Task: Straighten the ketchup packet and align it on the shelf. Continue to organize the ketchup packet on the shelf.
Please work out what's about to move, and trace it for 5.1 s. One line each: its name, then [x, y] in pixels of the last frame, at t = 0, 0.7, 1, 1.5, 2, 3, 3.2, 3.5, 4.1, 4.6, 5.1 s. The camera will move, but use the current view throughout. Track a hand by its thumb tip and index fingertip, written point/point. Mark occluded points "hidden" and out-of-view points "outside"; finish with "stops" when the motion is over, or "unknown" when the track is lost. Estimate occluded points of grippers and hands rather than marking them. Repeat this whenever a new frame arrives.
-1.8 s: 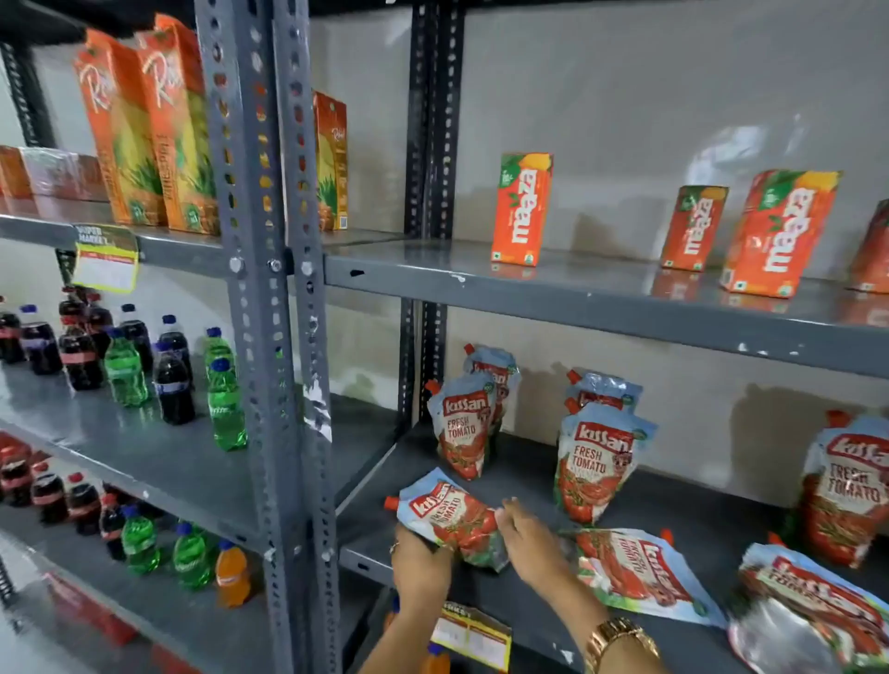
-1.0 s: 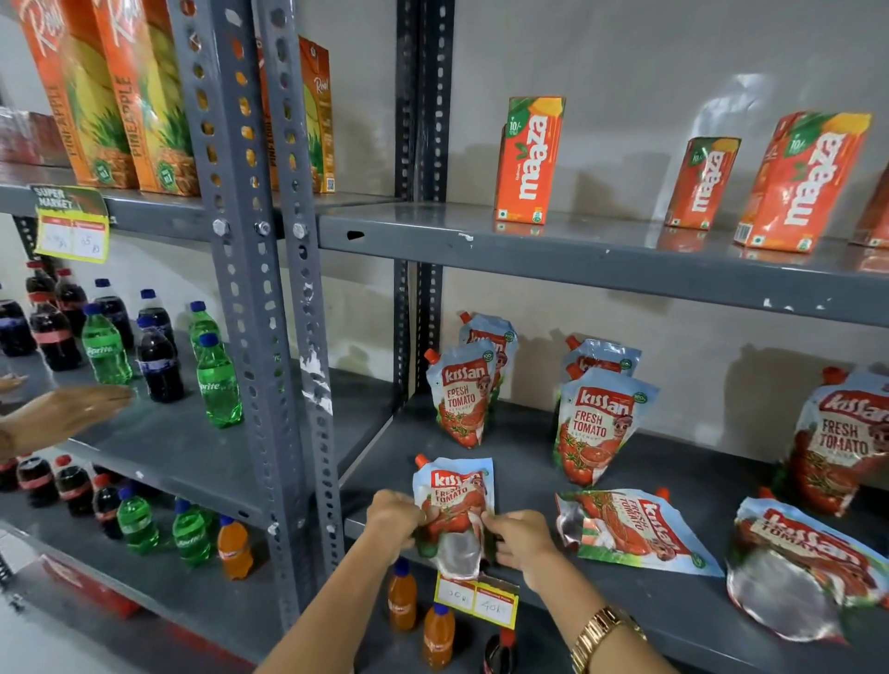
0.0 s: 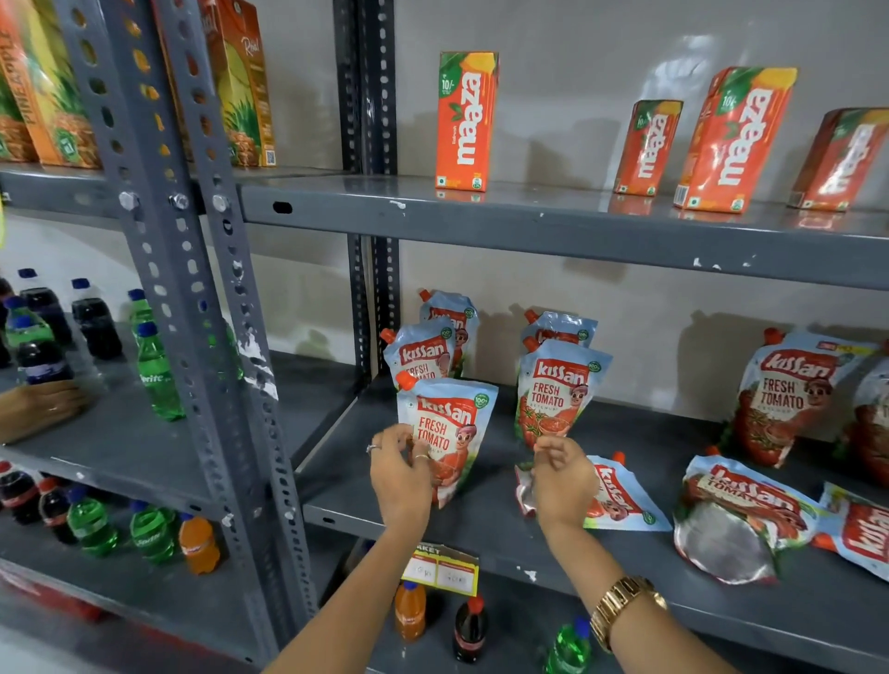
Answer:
small Kissan ketchup pouch: [608, 496] [591, 492] [601, 508] [598, 497] [595, 470] [583, 469] stops
large Kissan ketchup pouch: [740, 517] [740, 517] [740, 517] [740, 517] [740, 517] [746, 521] [738, 519] [753, 540] [765, 488] [793, 502] [806, 506]
large Kissan ketchup pouch: [856, 531] [856, 531] [856, 531] [856, 531] [856, 531] [856, 531] [856, 531] [856, 531] [856, 531] [856, 531] outside
left hand: [418, 442]/[408, 428] [534, 463]/[532, 458] [561, 492]/[549, 498] [569, 519]/[563, 502] [566, 507]/[559, 483] [688, 483]/[658, 483] [697, 493]/[672, 500] [744, 546]/[737, 544] [739, 518]/[729, 485] [761, 533]/[742, 519] outside
right hand: [541, 451]/[538, 443] [597, 514]/[600, 523] [611, 522]/[611, 525] [622, 516]/[621, 500] [633, 499]/[637, 478] [775, 539]/[776, 552] [768, 526]/[762, 541] [771, 517]/[758, 534] [803, 515]/[797, 485] outside outside

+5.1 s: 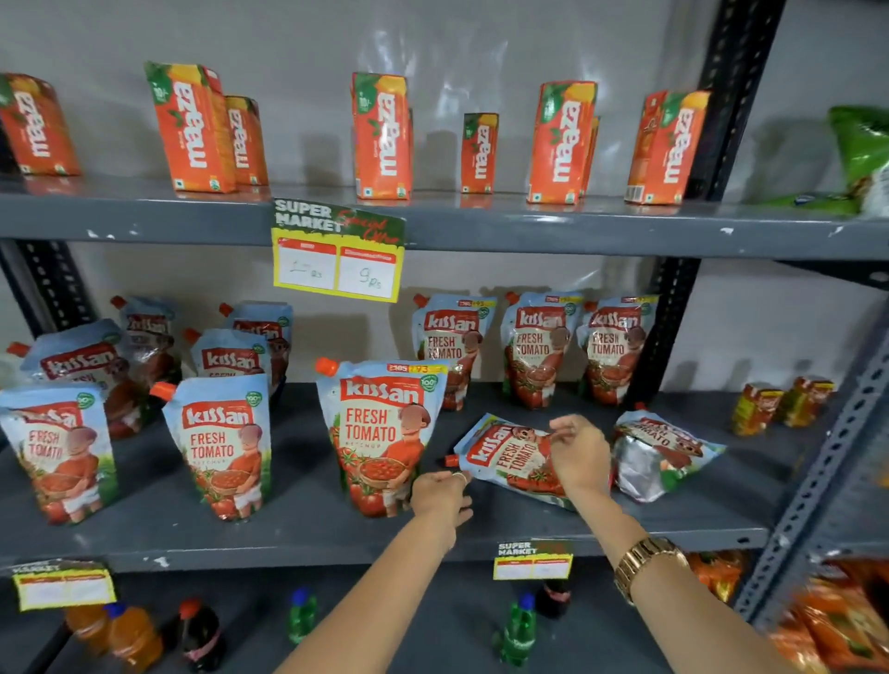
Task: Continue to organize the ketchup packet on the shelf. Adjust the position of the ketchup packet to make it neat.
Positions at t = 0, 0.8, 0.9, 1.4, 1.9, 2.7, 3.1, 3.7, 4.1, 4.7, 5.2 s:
large Kissan ketchup pouch: [521, 460] [535, 477] [533, 482] [534, 448] [534, 424] [553, 419] stops
large Kissan ketchup pouch: [658, 453] [658, 453] [658, 453] [658, 453] [658, 453] [654, 454] [645, 459] [661, 482] [703, 428] [686, 426] [671, 424]
left hand: [473, 477]/[468, 478] [514, 468]/[502, 469] [515, 470]/[502, 475] [508, 451]/[493, 431] [491, 425]/[481, 408] [616, 443]/[614, 431] [628, 433]/[616, 444] [655, 484]/[651, 474] [688, 444]/[684, 424] [707, 463]/[650, 434] [680, 467]/[635, 440]
right hand: [562, 441]/[552, 427] [573, 466]/[578, 458] [569, 475]/[583, 473] [562, 449]/[555, 450] [567, 439]/[572, 432] [692, 468]/[691, 468] [677, 454]/[686, 466] [693, 464]/[686, 466] [747, 408]/[740, 405] [734, 428]/[695, 437] [711, 439]/[684, 444]

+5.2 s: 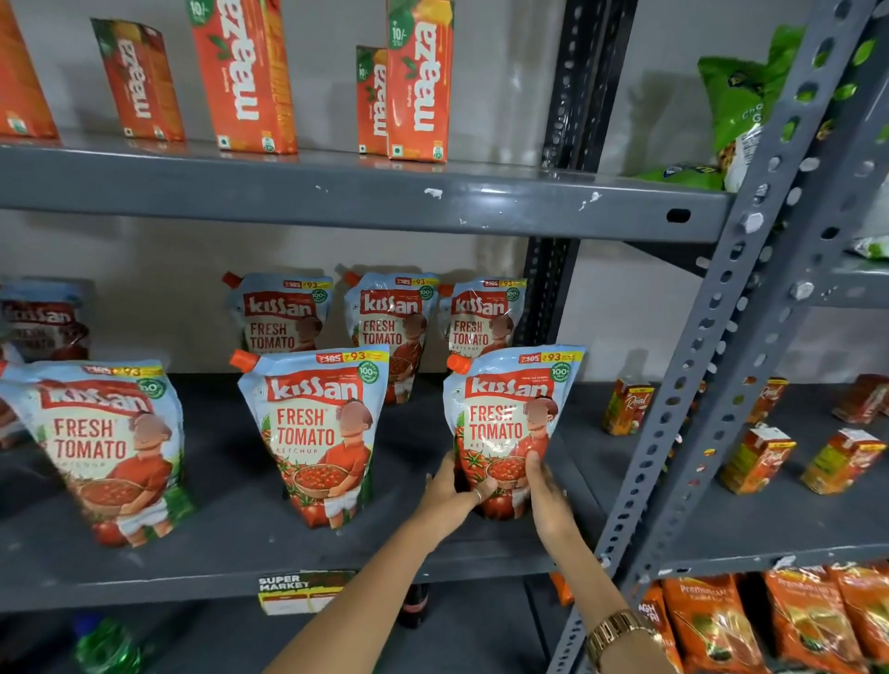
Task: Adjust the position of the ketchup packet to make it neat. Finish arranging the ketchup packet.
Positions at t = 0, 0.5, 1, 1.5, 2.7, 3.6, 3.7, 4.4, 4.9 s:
large Kissan ketchup pouch: [101, 447] [101, 447] [101, 447] [101, 447] [120, 446] [220, 429] [219, 429] [242, 436] [242, 436]
large Kissan ketchup pouch: [315, 434] [315, 434] [325, 427] [370, 425] [388, 430] stops
left hand: [500, 480]/[471, 445] [349, 449]/[347, 449] [327, 462]/[311, 452] [368, 456]/[349, 448] [108, 478]/[79, 463] [202, 461]/[186, 454] [188, 467]/[176, 457] outside outside
right hand: [531, 449]/[521, 451] [452, 460]/[447, 450] [342, 482]/[356, 459] [382, 478]/[400, 449] [147, 504]/[189, 462] [232, 491]/[260, 464] [238, 485]/[257, 468] [16, 525]/[48, 504] outside

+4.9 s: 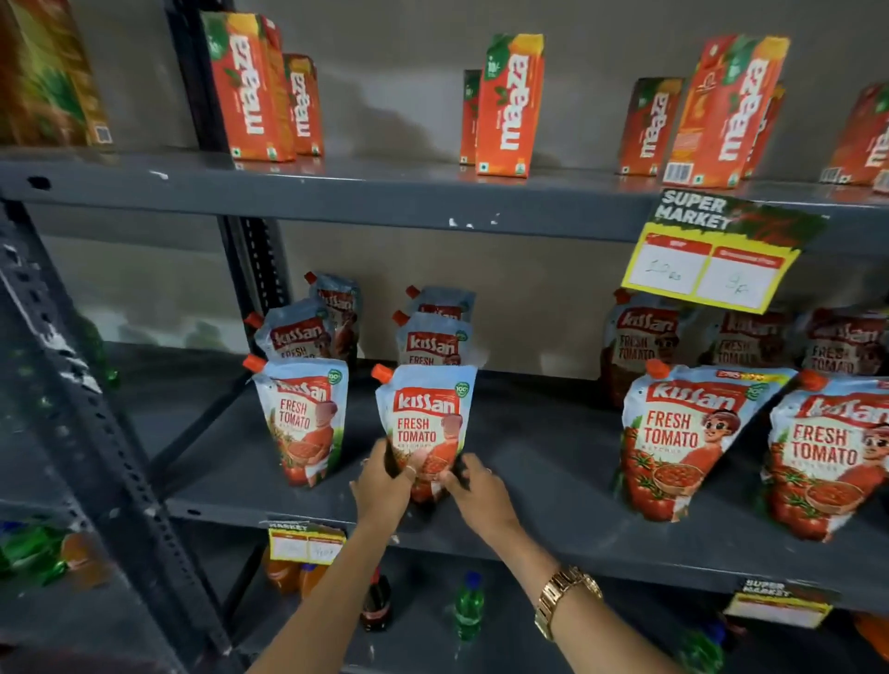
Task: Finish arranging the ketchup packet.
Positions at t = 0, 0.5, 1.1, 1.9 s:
small Kissan ketchup pouch: [301, 418] [301, 418] [301, 418] [266, 412]
left hand: [416, 461]/[402, 447] [375, 444]/[365, 441] [301, 437]/[272, 423] [255, 438]/[246, 427]
right hand: [442, 471]/[450, 474] [443, 466]/[450, 448] [338, 470]/[360, 441] [273, 451]/[298, 439]

